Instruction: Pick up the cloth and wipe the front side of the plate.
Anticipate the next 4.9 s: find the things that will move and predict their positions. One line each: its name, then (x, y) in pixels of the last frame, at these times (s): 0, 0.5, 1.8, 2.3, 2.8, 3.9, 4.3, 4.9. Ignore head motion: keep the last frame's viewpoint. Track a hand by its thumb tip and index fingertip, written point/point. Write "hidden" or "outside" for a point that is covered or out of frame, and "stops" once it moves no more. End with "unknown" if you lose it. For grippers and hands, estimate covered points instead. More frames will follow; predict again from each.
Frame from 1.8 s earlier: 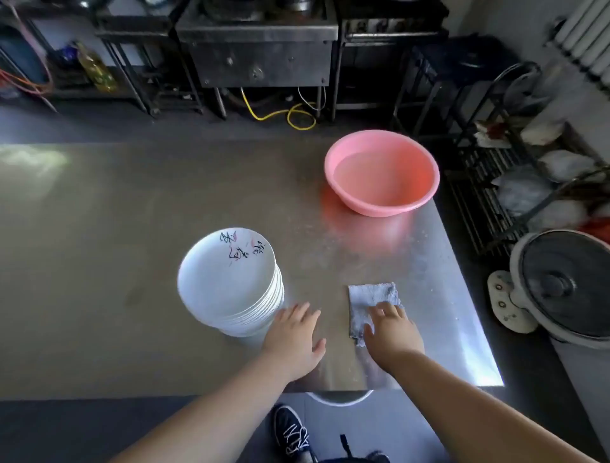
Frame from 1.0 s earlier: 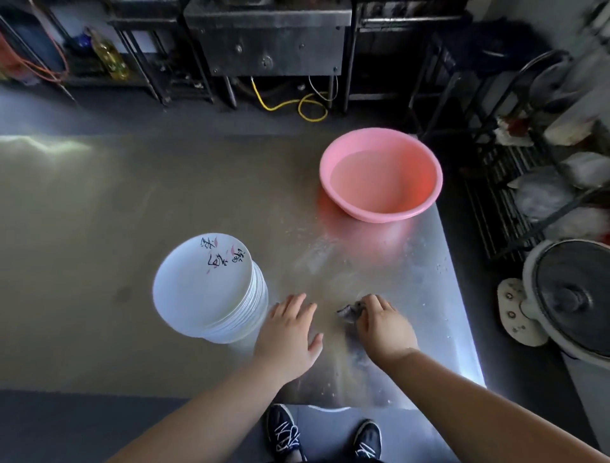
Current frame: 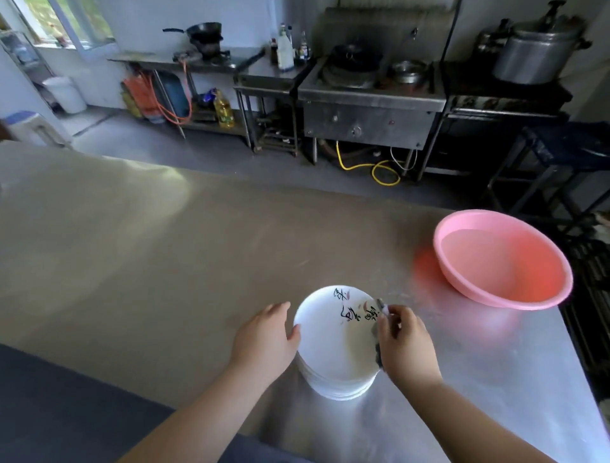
grey cloth: (380, 329) (391, 327) (504, 419) (455, 416) (455, 432) (482, 436) (459, 386) (495, 425)
white plate with calligraphy: (338, 332) (341, 332) (447, 415) (449, 413) (451, 418) (447, 411) (446, 416) (449, 415)
left hand: (297, 322)/(289, 301) (299, 326)/(299, 326) (412, 419)/(417, 394) (420, 435)/(408, 385) (417, 434)/(406, 389) (418, 434)/(403, 386) (411, 434)/(404, 388) (416, 436)/(405, 389)
right hand: (384, 314)/(382, 319) (390, 323)/(385, 322) (506, 417)/(494, 416) (435, 445)/(434, 416) outside/(436, 444) outside/(458, 436) (453, 425)/(446, 379) (474, 457)/(477, 412)

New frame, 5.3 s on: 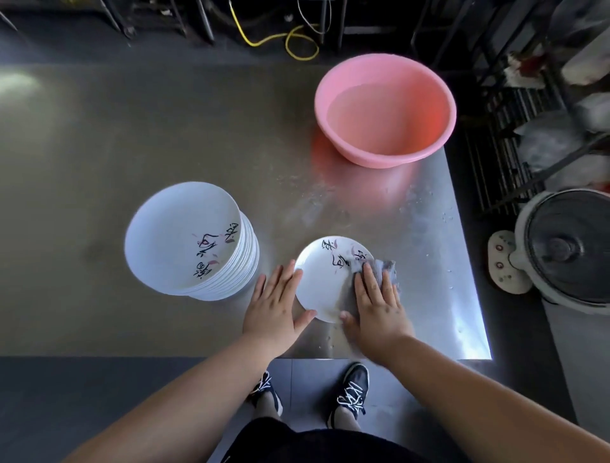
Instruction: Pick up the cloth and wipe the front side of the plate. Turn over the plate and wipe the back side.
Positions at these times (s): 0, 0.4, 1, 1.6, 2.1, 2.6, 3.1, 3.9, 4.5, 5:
grey cloth: (372, 282) (368, 268) (364, 298) (365, 286) (367, 273) (367, 273) (359, 276) (367, 299) (408, 268) (362, 178)
white plate with calligraphy: (335, 279) (333, 275) (328, 284) (328, 283) (327, 275) (327, 272) (325, 268) (323, 266) (342, 234) (352, 202)
left hand: (311, 308)/(296, 272) (314, 311)/(293, 279) (310, 324)/(311, 304) (313, 319)/(311, 287) (302, 313)/(313, 296) (304, 312)/(308, 296) (309, 309)/(312, 298) (307, 273)/(279, 270) (303, 215)/(300, 201) (313, 195)/(322, 176)
right hand: (343, 310)/(361, 273) (345, 296)/(359, 262) (337, 335)/(351, 290) (344, 316)/(354, 279) (346, 297)/(359, 266) (341, 300)/(356, 269) (343, 302)/(349, 281) (363, 268)/(364, 271) (418, 217)/(400, 213) (327, 238)/(344, 169)

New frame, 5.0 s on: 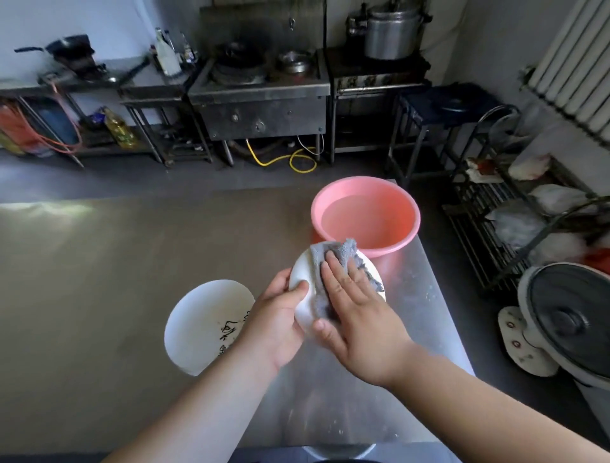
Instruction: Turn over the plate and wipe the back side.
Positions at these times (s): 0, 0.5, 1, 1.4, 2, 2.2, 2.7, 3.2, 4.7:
grey cloth: (338, 272) (336, 292) (370, 254) (379, 269) (373, 235) (380, 263) (388, 243) (371, 241) (419, 328)
white plate with calligraphy: (335, 288) (328, 275) (338, 281) (331, 271) (341, 280) (328, 263) (341, 264) (326, 256) (336, 282)
left hand: (307, 285)/(313, 272) (295, 268)/(301, 254) (304, 267)/(309, 254) (288, 259)/(297, 240) (294, 253)/(318, 241) (285, 252)/(301, 235) (307, 263)/(314, 233) (289, 255)/(299, 230) (306, 288)/(311, 248)
right hand: (317, 316)/(327, 266) (319, 353)/(328, 287) (365, 277)/(372, 240) (373, 298)/(382, 251) (388, 246)/(369, 218) (357, 306)/(379, 250) (389, 262)/(389, 229) (356, 275)/(375, 223) (389, 252)/(399, 287)

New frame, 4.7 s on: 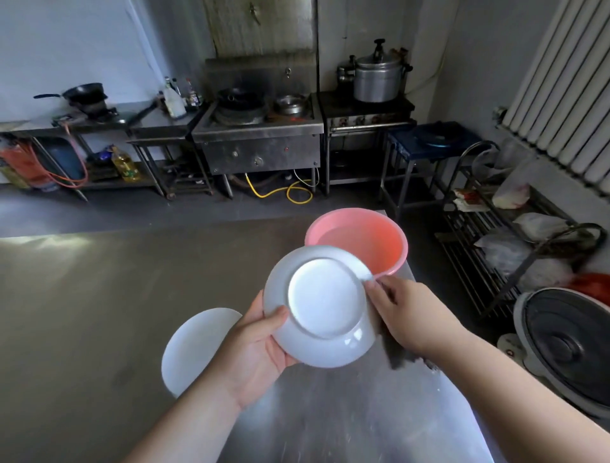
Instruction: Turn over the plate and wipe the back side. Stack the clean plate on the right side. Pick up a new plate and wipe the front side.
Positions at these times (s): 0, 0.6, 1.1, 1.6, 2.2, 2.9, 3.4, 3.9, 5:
grey cloth: (398, 348) (419, 414) (450, 419) (440, 383) (358, 374) (252, 371) (234, 360) (261, 366) (336, 372)
white plate with calligraphy: (322, 305) (360, 377) (403, 400) (399, 370) stops
white plate with calligraphy: (208, 353) (208, 353) (208, 353) (208, 353) (208, 353) (206, 351) (191, 340) (216, 340) (302, 401)
left hand: (294, 311)/(299, 275) (322, 349)/(317, 342) (368, 389)/(370, 374) (369, 365)/(365, 357) (271, 350)/(268, 345) (166, 360)/(167, 357) (151, 344)/(150, 345) (174, 350)/(173, 349) (273, 421)/(264, 388)
right hand: (370, 278)/(380, 311) (399, 359)/(395, 360) (443, 395)/(435, 383) (435, 365)/(432, 359) (338, 348)/(344, 348) (244, 337)/(253, 342) (227, 328)/(237, 332) (259, 328)/(263, 332) (335, 376)/(336, 369)

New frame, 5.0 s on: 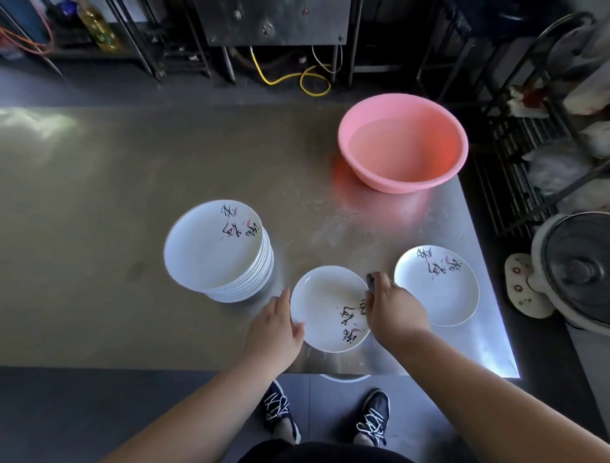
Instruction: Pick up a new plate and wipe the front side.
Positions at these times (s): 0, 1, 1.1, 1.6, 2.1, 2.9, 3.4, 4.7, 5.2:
grey cloth: (372, 284) (345, 295) (345, 309) (352, 324) (364, 288) (367, 299) (368, 281) (363, 277) (367, 284)
white plate with calligraphy: (332, 308) (329, 302) (333, 301) (333, 301) (329, 296) (330, 300) (329, 287) (326, 290) (326, 291)
left hand: (300, 324)/(290, 293) (311, 331)/(295, 292) (311, 330)/(296, 292) (311, 328)/(295, 292) (317, 330)/(293, 296) (320, 338)/(300, 311) (310, 324)/(305, 308) (316, 334)/(311, 309) (318, 337)/(321, 319)
right hand: (371, 288)/(371, 280) (314, 328)/(326, 285) (312, 355)/(324, 316) (323, 369)/(336, 329) (340, 316)/(357, 282) (348, 328)/(357, 290) (344, 303)/(359, 275) (346, 303)/(353, 274) (341, 311)/(355, 283)

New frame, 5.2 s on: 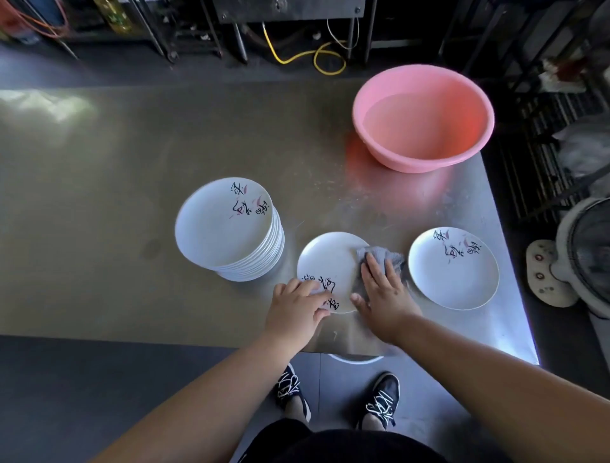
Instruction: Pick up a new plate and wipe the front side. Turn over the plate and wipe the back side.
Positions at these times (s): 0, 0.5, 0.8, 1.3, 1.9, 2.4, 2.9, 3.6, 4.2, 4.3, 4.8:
grey cloth: (379, 265) (376, 288) (378, 267) (383, 318) (388, 301) (435, 245) (379, 139) (404, 145) (417, 149) (426, 160) (471, 126)
white plate with calligraphy: (336, 272) (338, 273) (335, 271) (339, 272) (345, 262) (366, 215) (386, 191) (388, 144) (380, 118) (382, 124) (385, 121)
left hand: (328, 318)/(331, 299) (323, 305)/(325, 281) (324, 311)/(325, 291) (329, 304)/(324, 286) (325, 250)/(303, 264) (325, 206)/(327, 184) (338, 178)/(352, 151) (336, 138)/(345, 111) (316, 120)/(328, 84) (322, 121)/(330, 88) (318, 117)/(330, 82)
right hand: (352, 292)/(367, 264) (343, 313)/(361, 280) (353, 287)/(364, 263) (370, 280)/(379, 288) (442, 294)/(419, 269) (420, 214)/(424, 198) (371, 174)/(381, 113) (367, 220)/(408, 129) (380, 210)/(419, 120) (393, 206)/(444, 115) (458, 161)/(484, 68)

